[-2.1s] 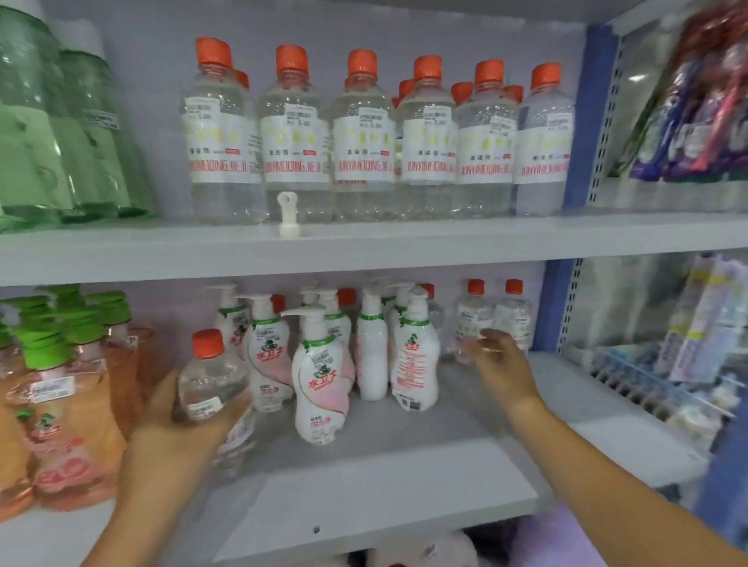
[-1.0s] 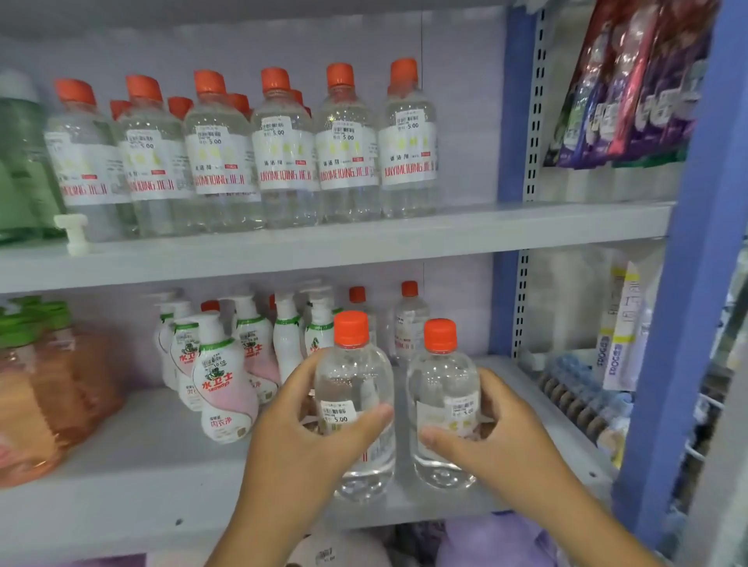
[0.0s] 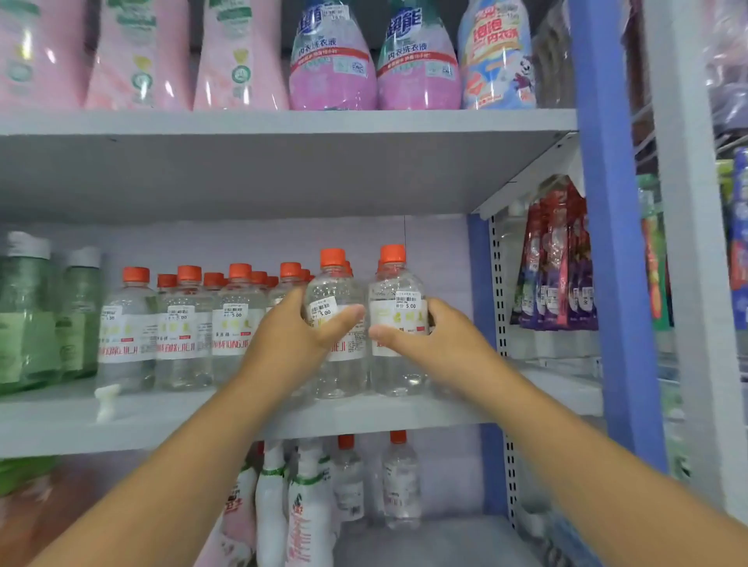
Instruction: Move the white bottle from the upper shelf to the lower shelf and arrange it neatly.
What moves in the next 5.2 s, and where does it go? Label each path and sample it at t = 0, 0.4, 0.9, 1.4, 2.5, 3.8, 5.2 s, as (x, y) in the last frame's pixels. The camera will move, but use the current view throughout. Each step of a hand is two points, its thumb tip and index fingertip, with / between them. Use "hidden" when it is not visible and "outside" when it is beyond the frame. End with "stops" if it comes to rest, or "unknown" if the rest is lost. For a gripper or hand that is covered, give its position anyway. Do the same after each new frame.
clear bottle with orange cap: (397, 321) (394, 320) (395, 321) (395, 321) (395, 321) (383, 329) (383, 329)
clear bottle with orange cap: (347, 482) (347, 482) (347, 482) (347, 482) (347, 482) (352, 495) outside
clear bottle with orange cap: (401, 480) (401, 480) (401, 480) (401, 480) (401, 480) (433, 515) (280, 521)
left hand: (364, 305)/(333, 306) (368, 321)/(318, 309) (357, 337)/(324, 319) (357, 340)/(328, 321) (358, 341)/(323, 317) (356, 453)/(351, 440) outside/(37, 555)
right hand: (371, 329)/(394, 314) (362, 324)/(388, 319) (384, 338)/(399, 317) (382, 352)/(399, 322) (378, 355)/(400, 322) (423, 532)/(442, 480) outside/(218, 533)

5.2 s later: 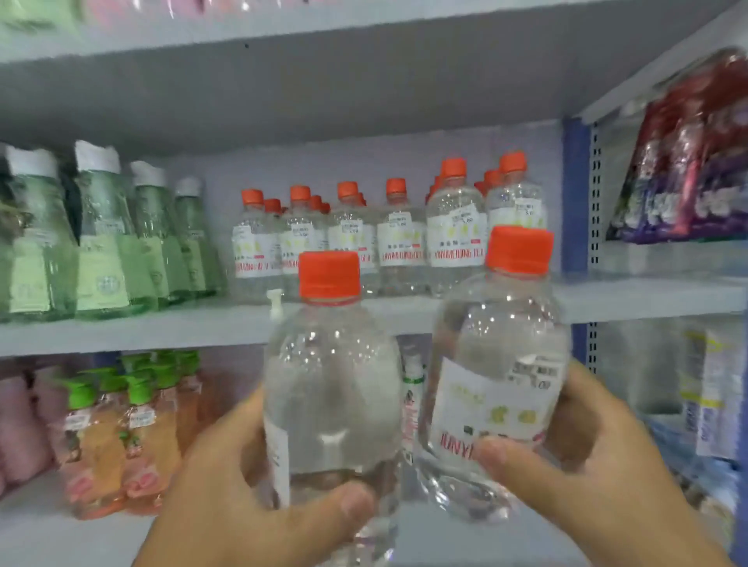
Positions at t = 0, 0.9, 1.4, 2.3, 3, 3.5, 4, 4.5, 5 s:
clear bottle with orange cap: (515, 199) (515, 199) (515, 199) (515, 199) (515, 199) (515, 199) (514, 226) stops
clear bottle with orange cap: (332, 409) (338, 240) stops
clear bottle with orange cap: (493, 374) (393, 235) (396, 238) stops
left hand: outside/(360, 375) (360, 251)/(329, 232) (352, 250)/(340, 241) (358, 264)/(336, 248) (362, 262)/(327, 244) (358, 270)/(330, 249) (363, 268)/(336, 249) (357, 267)/(338, 252) (347, 253)/(323, 226)
right hand: (456, 491)/(472, 372) (375, 259)/(417, 218) (391, 149)/(416, 156) (378, 173)/(396, 181) (376, 176)/(398, 177) (426, 135)/(437, 130) (505, 260)/(515, 237) (502, 254)/(524, 232) (506, 252)/(536, 216)

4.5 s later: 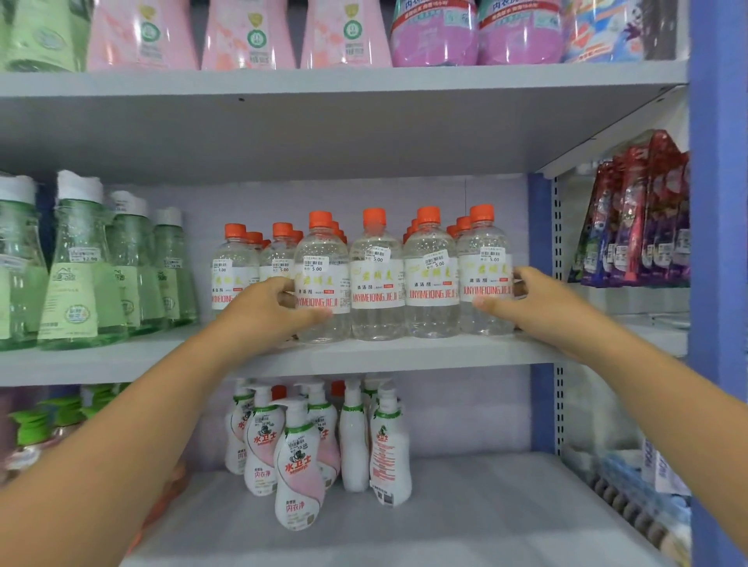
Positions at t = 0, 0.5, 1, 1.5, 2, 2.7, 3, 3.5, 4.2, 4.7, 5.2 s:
clear bottle with orange cap: (278, 394) (278, 394) (278, 394) (278, 394) (278, 394) (278, 394) (278, 394) (278, 394) (278, 394) (274, 411) (282, 428)
clear bottle with orange cap: (338, 390) (338, 390) (338, 390) (338, 390) (338, 390) (338, 390) (338, 390) (338, 390) (338, 390) (332, 428) (331, 433)
white and pink pump bottle: (299, 469) (299, 469) (295, 467) (215, 458) (220, 450) stops
white and pink pump bottle: (389, 450) (389, 450) (383, 450) (444, 442) (423, 417) stops
white and pink pump bottle: (324, 435) (324, 435) (324, 435) (324, 435) (324, 435) (285, 450) (212, 491) (179, 444) (175, 483) stops
white and pink pump bottle: (354, 440) (354, 440) (354, 440) (354, 440) (354, 440) (394, 441) (438, 462) (409, 456) stops
white and pink pump bottle: (263, 444) (263, 444) (263, 444) (263, 444) (263, 444) (263, 444) (263, 444) (263, 444) (243, 430) hidden hidden
left hand: (335, 305)/(317, 289) (326, 292)/(304, 264) (311, 486)/(286, 453) (227, 476)/(205, 464) (246, 459)/(225, 453) (296, 438)/(277, 410) (230, 475)/(208, 450) (233, 452)/(230, 440) (186, 482)/(165, 449) (273, 395)/(275, 392) (280, 408)/(283, 402)
right hand: (473, 297)/(492, 277) (476, 295)/(503, 263) (368, 449)/(393, 426) (437, 444)/(459, 438) (371, 422)/(383, 406) (378, 429)/(391, 416) (422, 453)/(439, 440) (335, 419)/(336, 410) (249, 435)/(243, 434) (334, 388)/(336, 389) (334, 393)/(335, 389)

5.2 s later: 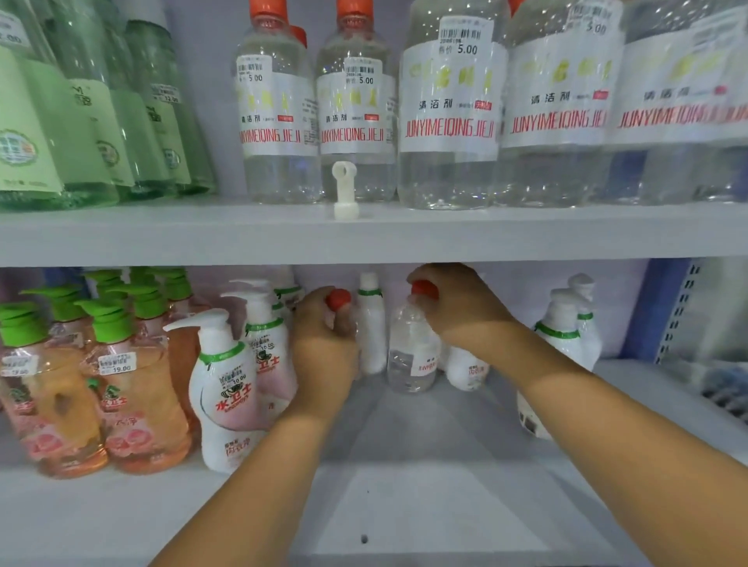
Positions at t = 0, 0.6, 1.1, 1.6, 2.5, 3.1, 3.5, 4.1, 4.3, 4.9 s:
clear bottle with orange cap: (344, 330) (322, 412) (318, 429) hidden (230, 95) (259, 106) (262, 111) (260, 105) stops
clear bottle with orange cap: (414, 339) (414, 430) (403, 459) hidden (260, 16) (312, 62) (332, 82) (345, 89) (345, 92) (350, 96)
left hand: (342, 306)/(346, 300) (342, 419)/(310, 353) (332, 501)/(305, 431) unknown
right hand: (414, 291)/(410, 285) (391, 458)/(410, 387) (380, 519)/(398, 451) unknown

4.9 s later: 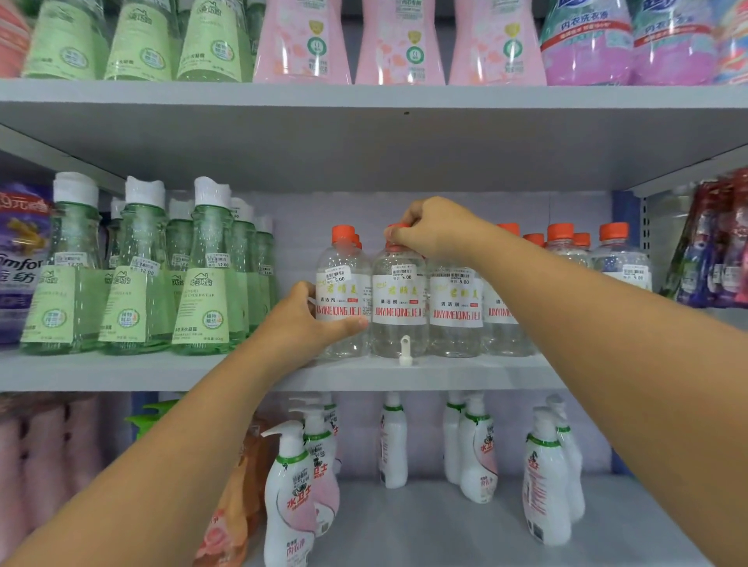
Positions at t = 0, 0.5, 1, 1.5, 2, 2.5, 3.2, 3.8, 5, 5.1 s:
clear bottle with orange cap: (621, 260) (621, 260) (619, 289) stops
white and pink pump bottle: (569, 462) (569, 462) (569, 462) (569, 462) (569, 462) (569, 462) (569, 462) (656, 492) (697, 490) (697, 491)
white and pink pump bottle: (546, 482) (546, 482) (546, 482) (546, 482) (546, 482) (546, 482) (504, 471) (526, 483) (660, 458) (662, 458)
left hand: (370, 318)/(333, 296) (366, 314)/(334, 296) (370, 316)/(333, 296) (374, 319)/(338, 300) (377, 317)/(328, 288) outside/(304, 545) (530, 505)/(500, 475) (519, 517)/(504, 480) (651, 482)/(649, 472) (652, 483)/(653, 470)
right hand: (385, 231)/(401, 238) (571, 221)/(575, 208) (606, 313)/(622, 294) (606, 321)/(620, 298) (603, 315)/(623, 292) (538, 508)/(564, 487) (577, 488)/(584, 469) (635, 507)/(646, 482) (669, 521)/(696, 490) (670, 520)/(697, 490)

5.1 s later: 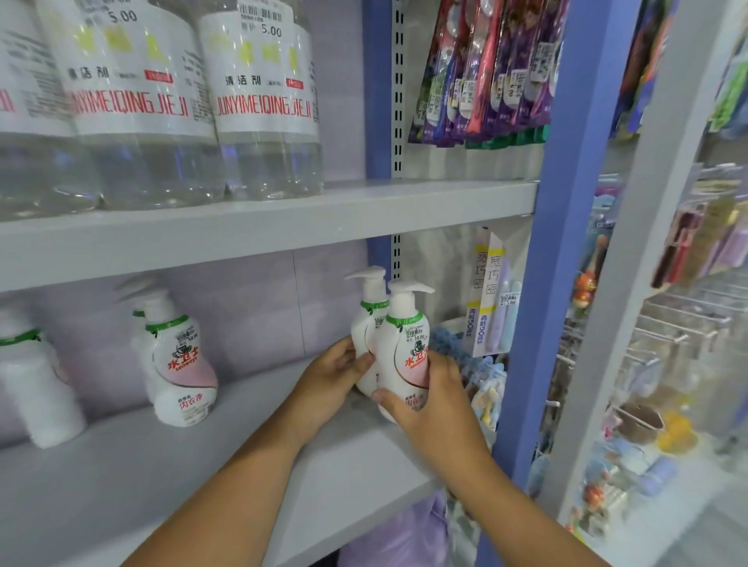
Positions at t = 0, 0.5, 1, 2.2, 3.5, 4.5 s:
white and pink pump bottle: (369, 332) (373, 333) (375, 313) stops
white and pink pump bottle: (180, 361) (180, 361) (180, 361) (346, 387) (345, 380) (337, 373)
white and pink pump bottle: (141, 333) (141, 333) (141, 333) (273, 352) (310, 351) (311, 333)
left hand: (373, 354)/(378, 338) (380, 358)/(381, 337) (94, 362)/(102, 346) (284, 370)/(269, 346) (313, 385)/(292, 361) (348, 414)/(322, 386)
right hand: (375, 392)/(410, 351) (374, 392)/(414, 352) (320, 408)/(320, 400) (309, 437)/(359, 382) (384, 399)/(414, 372) (397, 390)/(398, 352)

